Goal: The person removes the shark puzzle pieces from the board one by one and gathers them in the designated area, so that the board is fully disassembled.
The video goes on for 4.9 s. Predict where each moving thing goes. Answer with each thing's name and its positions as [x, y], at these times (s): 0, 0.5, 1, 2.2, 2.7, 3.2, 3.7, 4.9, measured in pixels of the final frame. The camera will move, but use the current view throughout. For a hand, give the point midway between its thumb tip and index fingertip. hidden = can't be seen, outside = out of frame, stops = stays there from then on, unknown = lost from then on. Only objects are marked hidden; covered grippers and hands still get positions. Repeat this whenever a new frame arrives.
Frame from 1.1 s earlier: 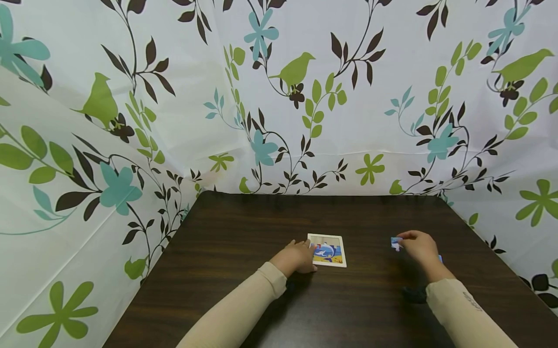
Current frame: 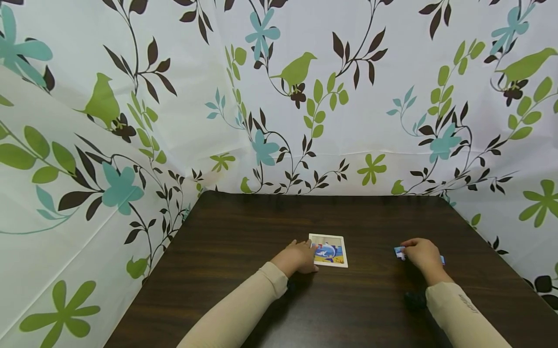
right hand: [406, 250] [407, 254] [406, 252] [379, 244] [373, 244] [368, 243] [361, 242] [340, 245]

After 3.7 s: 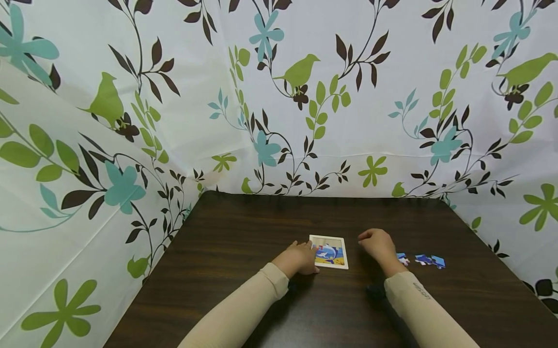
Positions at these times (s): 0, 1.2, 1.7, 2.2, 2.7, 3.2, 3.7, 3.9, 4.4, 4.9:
right hand: [362, 244] [341, 246] [335, 250] [334, 252] [333, 252] [334, 253] [334, 254] [335, 254] [335, 253] [336, 249]

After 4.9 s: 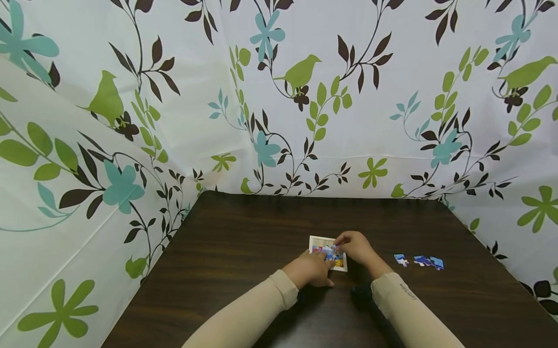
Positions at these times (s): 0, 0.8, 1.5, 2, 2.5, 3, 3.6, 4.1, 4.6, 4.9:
blue and purple puzzle piece: [336, 249] [356, 245] [386, 250] [403, 256] [422, 260] [438, 265] [444, 281] stops
right hand: [336, 250] [354, 243] [385, 248] [404, 252] [423, 257] [441, 263] [445, 276] [446, 281] [446, 281] [448, 274]

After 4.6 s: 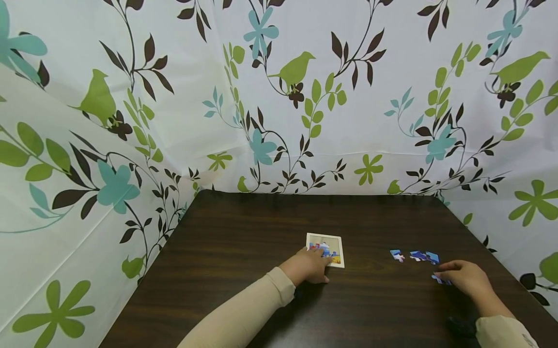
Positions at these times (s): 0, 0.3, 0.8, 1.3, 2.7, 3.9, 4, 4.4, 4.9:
right hand: [441, 275] [443, 269] [435, 263] [420, 259] [381, 249] [352, 249] [349, 249] [338, 248] [328, 249]

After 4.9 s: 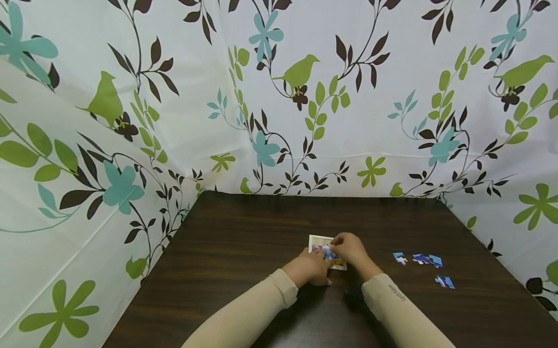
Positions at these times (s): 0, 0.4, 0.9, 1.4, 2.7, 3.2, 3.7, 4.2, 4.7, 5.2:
blue and white puzzle piece: [328, 252] [327, 251] [326, 252] [326, 252] [334, 244] [348, 244] [359, 247] [372, 250] [384, 250] [400, 255]
right hand: [331, 250] [329, 253] [328, 253] [329, 252] [334, 243] [349, 243] [360, 246] [374, 248] [387, 248] [403, 252]

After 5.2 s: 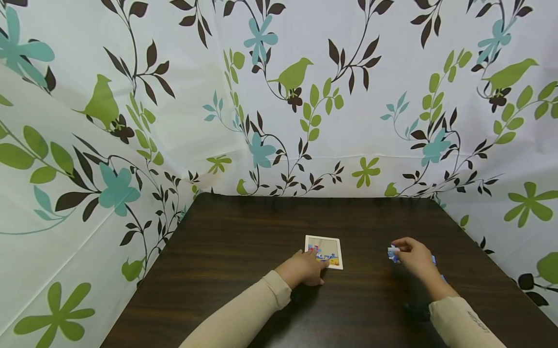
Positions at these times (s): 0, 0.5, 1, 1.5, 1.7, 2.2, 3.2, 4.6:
blue and white puzzle piece: [394, 253] [411, 256] [416, 265] [414, 271] [415, 272] [417, 273] stops
right hand: [397, 251] [415, 254] [421, 262] [419, 269] [419, 270] [423, 272] [421, 254] [387, 248]

